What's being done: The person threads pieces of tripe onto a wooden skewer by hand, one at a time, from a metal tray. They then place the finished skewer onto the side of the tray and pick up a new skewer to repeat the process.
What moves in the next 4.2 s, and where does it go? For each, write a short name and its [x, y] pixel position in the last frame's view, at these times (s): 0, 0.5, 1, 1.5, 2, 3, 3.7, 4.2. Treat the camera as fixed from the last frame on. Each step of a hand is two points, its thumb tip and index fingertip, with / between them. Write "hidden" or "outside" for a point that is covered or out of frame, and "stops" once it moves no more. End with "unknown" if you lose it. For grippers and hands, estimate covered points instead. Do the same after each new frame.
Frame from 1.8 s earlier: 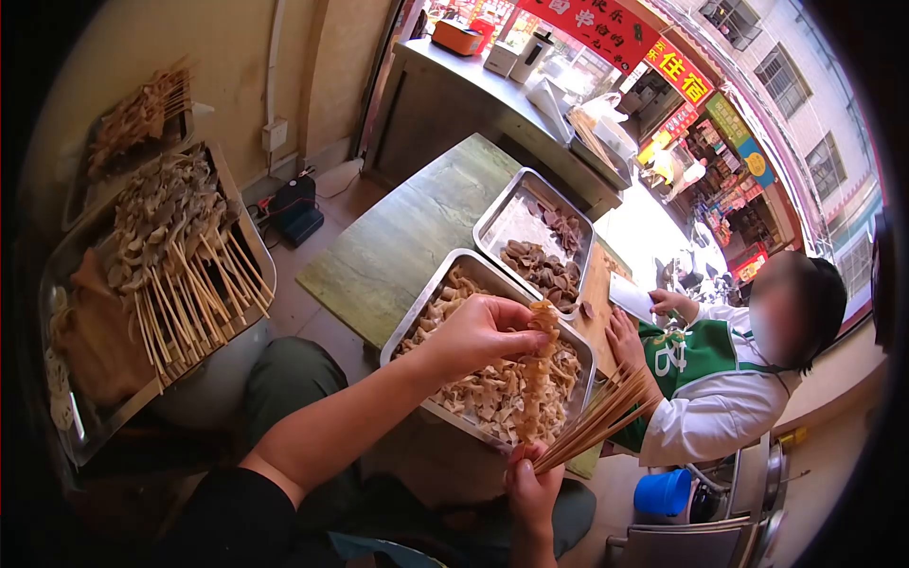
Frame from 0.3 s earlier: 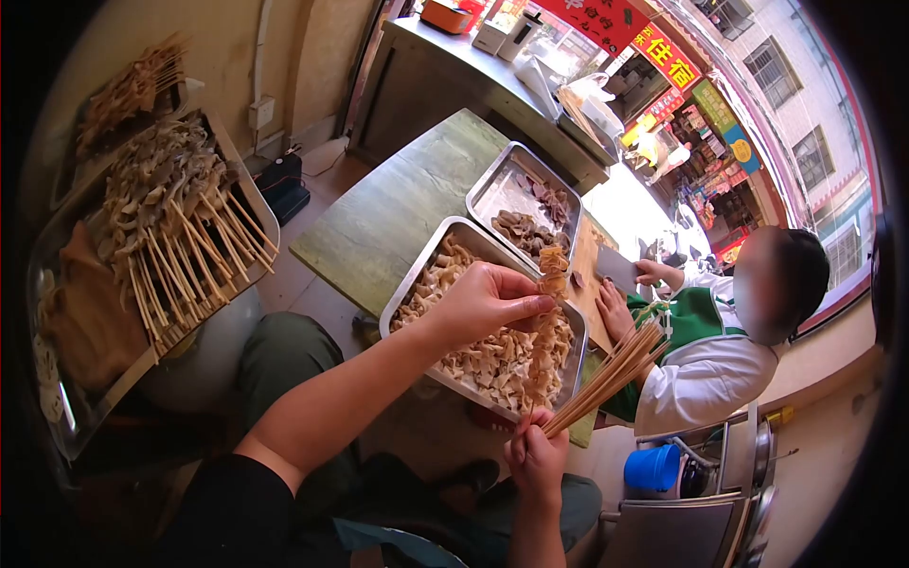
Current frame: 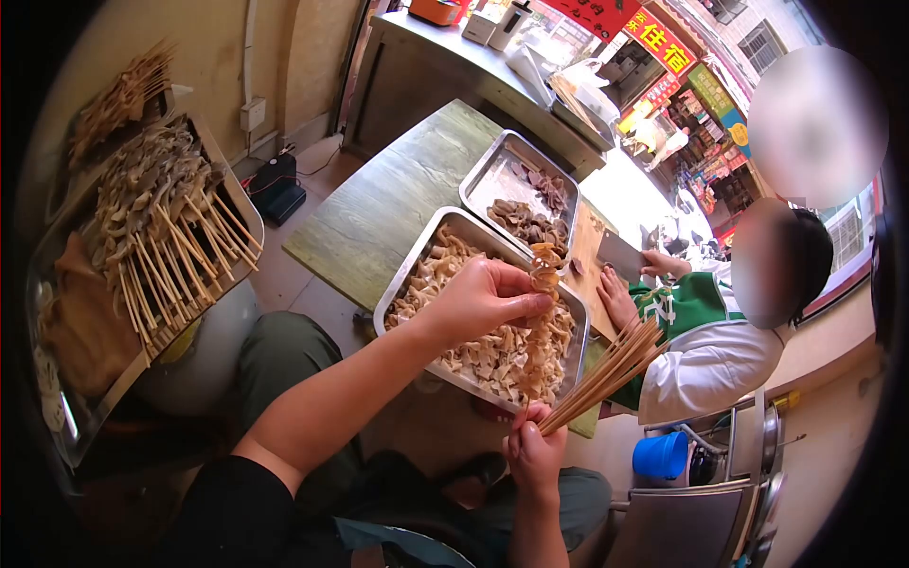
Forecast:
wooden skewer loaded with tripe: [540, 329] [539, 339] [550, 343] [559, 343] [551, 348] [525, 351] stops
bundle of bare wooden skewers: [596, 383] [594, 389] [596, 394] [603, 392] [575, 395] [561, 392] stops
left hand: [545, 301]/[549, 299] [556, 331]/[559, 335] [564, 365]/[568, 354] [559, 405]/[567, 383] [551, 326]/[577, 362] [538, 304]/[553, 322] [551, 308]/[561, 311] [551, 315]/[558, 303]
right hand: [523, 420]/[524, 416] [523, 430]/[522, 430] [529, 436]/[528, 438] [535, 436]/[534, 438] [518, 439]/[514, 441] [500, 445]/[495, 447] [507, 447]/[506, 451] [507, 447]/[505, 451]

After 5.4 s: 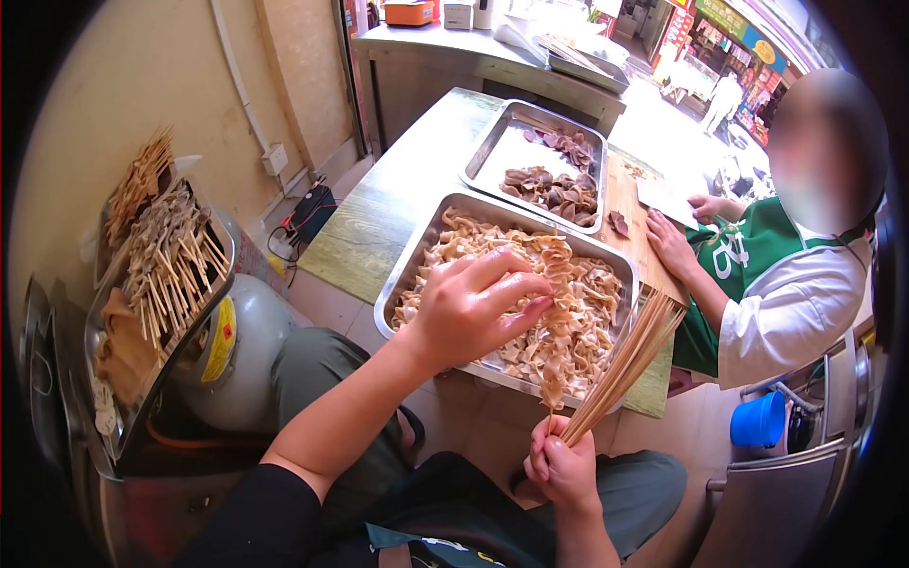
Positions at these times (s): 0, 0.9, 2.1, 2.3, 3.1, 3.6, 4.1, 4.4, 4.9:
wooden skewer loaded with tripe: [555, 324] [557, 325] [535, 326] [532, 325] [543, 331] [616, 304] [606, 317] stops
bundle of bare wooden skewers: [619, 372] [623, 374] [610, 373] [611, 375] [619, 372] [676, 366] [669, 358] stops
pile of pale tripe pieces: [514, 305] [514, 305] [514, 305] [514, 305] [514, 305] [533, 308] [544, 314] [534, 308] [539, 309]
left hand: [539, 301]/[543, 292] [544, 308]/[545, 300] [516, 253]/[526, 255] [515, 250]/[525, 252] [526, 258]/[533, 225] [521, 299]/[477, 226] [541, 257]/[531, 234] [552, 252]/[524, 254] [484, 311]/[453, 277]
right hand: [541, 440]/[536, 445] [544, 437]/[538, 445] [536, 443]/[527, 450] [537, 443]/[529, 449] [542, 442]/[533, 448] [600, 421]/[592, 423] stops

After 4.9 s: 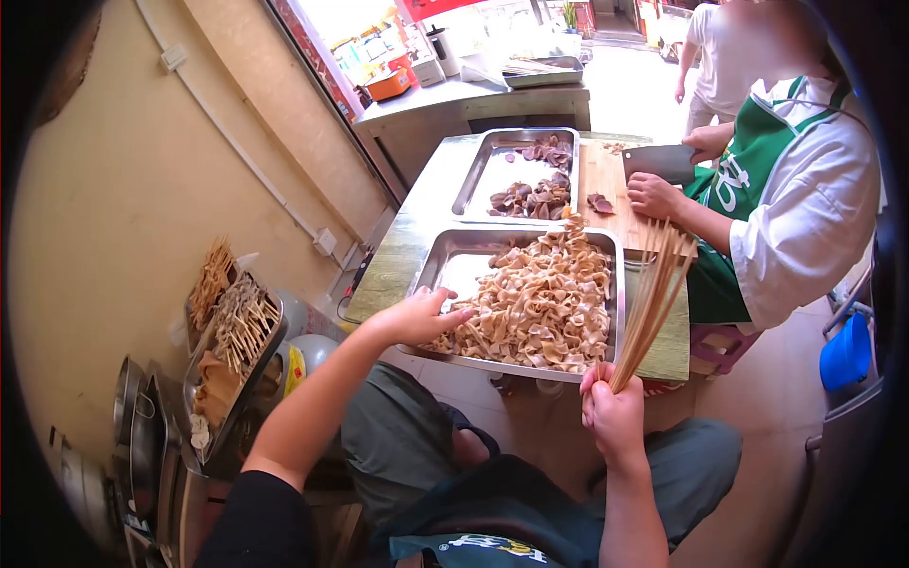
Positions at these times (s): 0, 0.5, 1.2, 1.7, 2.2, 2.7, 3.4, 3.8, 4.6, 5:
wooden skewer loaded with tripe: [584, 284] [593, 282] [583, 289] [510, 304] [434, 291] stops
bundle of bare wooden skewers: [649, 310] [656, 311] [656, 316] [566, 319] [427, 269] [478, 319] [619, 311] [629, 312] [685, 314] [703, 317]
single thin wooden skewer: hidden hidden hidden hidden hidden hidden [593, 325] [576, 315] [621, 286] [631, 283]
pile of pale tripe pieces: [534, 302] [555, 305] stops
left hand: [469, 313]/[451, 295] [567, 278]/[565, 272] [452, 327]/[453, 311] [442, 263]/[447, 260] [370, 254]/[380, 252] [394, 272]/[400, 264] [501, 301]/[501, 293] [519, 290]/[510, 284] [523, 232]/[524, 227] [572, 244]/[583, 229]
right hand: [595, 384]/[585, 389] [598, 385]/[589, 390] [594, 396]/[583, 399] [517, 401]/[504, 401] [416, 344]/[406, 335] [461, 411]/[446, 403] [593, 389]/[592, 358] [607, 400]/[605, 381] [610, 384]/[626, 379] [621, 386]/[639, 382]

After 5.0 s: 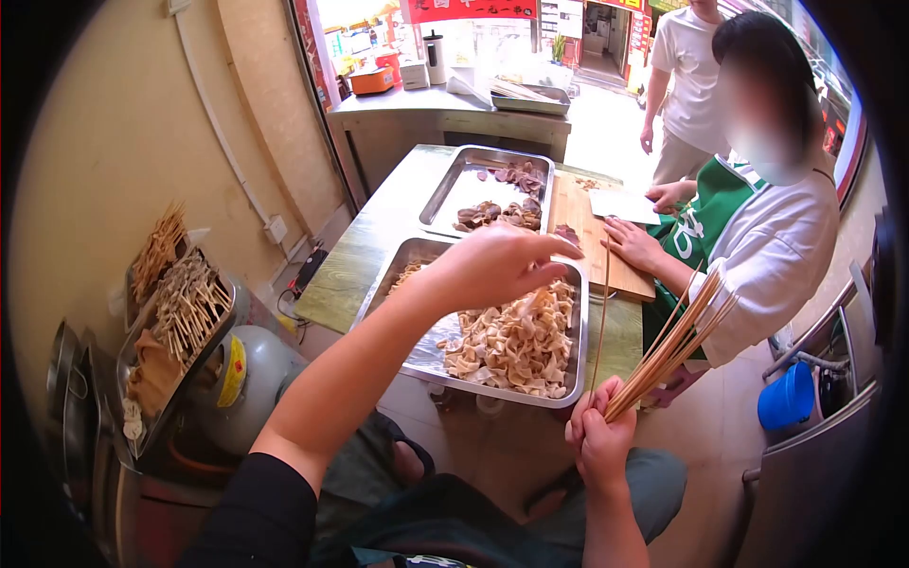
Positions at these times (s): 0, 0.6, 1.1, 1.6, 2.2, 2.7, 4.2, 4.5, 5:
bundle of bare wooden skewers: [668, 352] [687, 363] [614, 369] [537, 383] [531, 378] [538, 378] [559, 371] [559, 373] [547, 380]
single thin wooden skewer: [602, 315] [633, 321] [552, 349] [483, 368] [479, 369] [482, 366] [504, 361] [501, 364] [488, 367]
strip of pale tripe: [501, 280] [492, 297] [471, 301] [451, 304] [448, 308] [455, 315] [468, 302] [487, 316] [465, 313]
left hand: [558, 272]/[569, 260] [515, 311]/[514, 303] [491, 304]/[484, 299] [449, 297]/[444, 295] [448, 299]/[455, 293] [458, 308]/[468, 314] [464, 323]/[463, 304] [463, 313]/[474, 336] [450, 302]/[461, 299]
right hand: [585, 410]/[602, 407] [602, 417]/[614, 405] [542, 437]/[540, 431] [485, 456]/[485, 447] [481, 452]/[480, 443] [484, 449]/[483, 441] [499, 444]/[499, 435] [499, 446]/[499, 438] [493, 449]/[489, 443]

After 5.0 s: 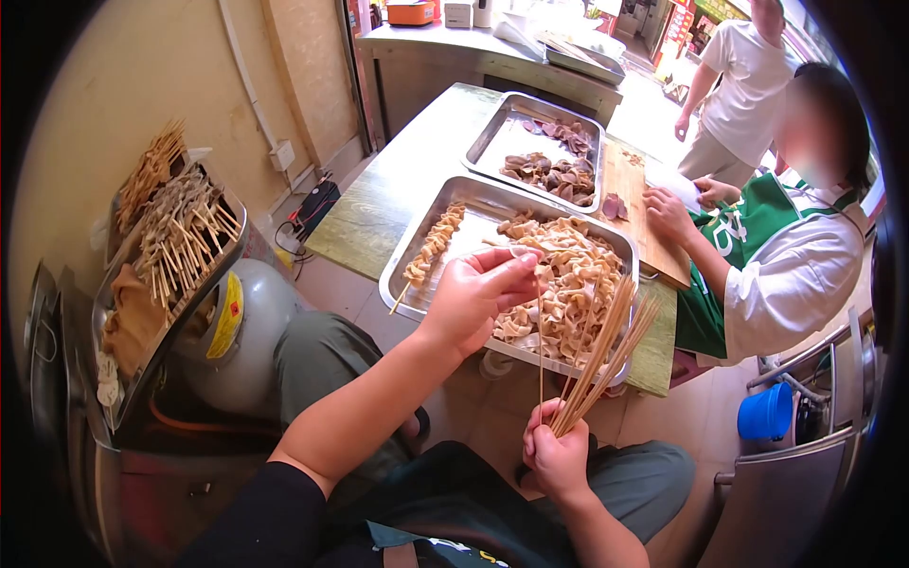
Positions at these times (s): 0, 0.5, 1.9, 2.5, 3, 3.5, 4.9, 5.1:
bundle of bare wooden skewers: [602, 358] [611, 359] [600, 352] [603, 354] [602, 360] [614, 357] [625, 354] [623, 353]
single thin wooden skewer: [540, 335] [551, 336] [539, 334] [538, 337] [535, 335] [552, 340] stops
strip of pale tripe: [537, 273] [548, 287] [528, 272] [527, 276] [523, 276] [547, 294] [536, 290] [533, 289]
left hand: [524, 258]/[532, 256] [535, 276]/[557, 270] [524, 262]/[542, 231] [533, 261]/[536, 229] [529, 254]/[524, 229] [544, 278]/[550, 274] [505, 265]/[506, 266] [505, 255]/[502, 259]
right hand: [535, 427]/[534, 421] [543, 426]/[542, 420] [542, 425]/[539, 419] [546, 428]/[541, 422] [542, 429]/[537, 425] [549, 427]/[545, 423] [557, 432]/[557, 424] [559, 429]/[556, 424]

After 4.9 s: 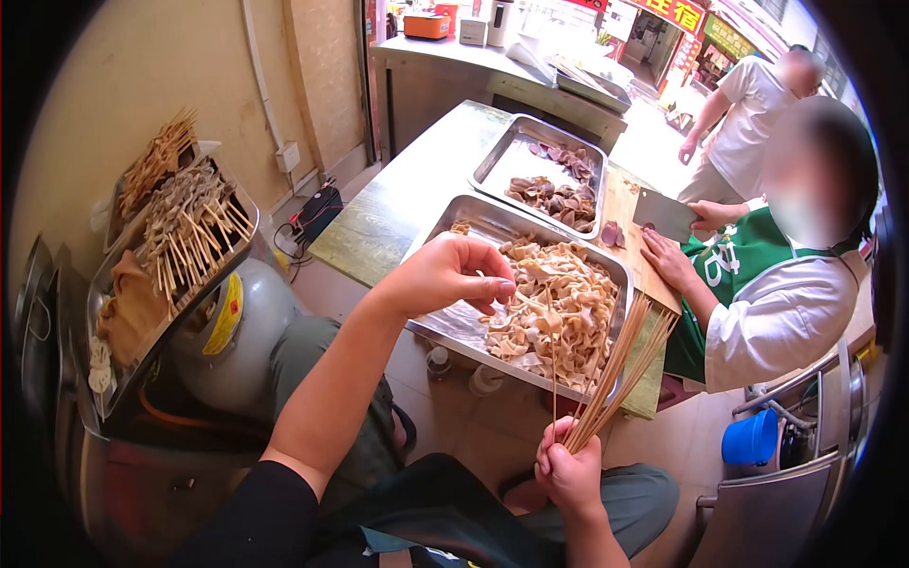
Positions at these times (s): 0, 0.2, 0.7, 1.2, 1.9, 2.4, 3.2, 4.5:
bundle of bare wooden skewers: [616, 376] [615, 376] [641, 375] [642, 376] [618, 374] [625, 375] [613, 373] [620, 387]
single thin wooden skewer: [554, 358] [548, 358] [574, 354] [585, 354] [552, 358] stops
strip of pale tripe: [537, 312] [535, 311] [551, 302] [561, 310] [537, 311] [544, 312] [555, 315] [550, 318]
left hand: [510, 287]/[510, 288] [511, 278]/[506, 281] [526, 271]/[541, 275] [529, 302]/[541, 296] [529, 277]/[529, 275] [533, 287]/[535, 278] [544, 301]/[547, 295] [538, 289]/[546, 280]
right hand: [547, 447]/[548, 440] [549, 445]/[547, 441] [567, 443]/[568, 437] [570, 443]/[572, 438] [568, 442]/[561, 437] stops

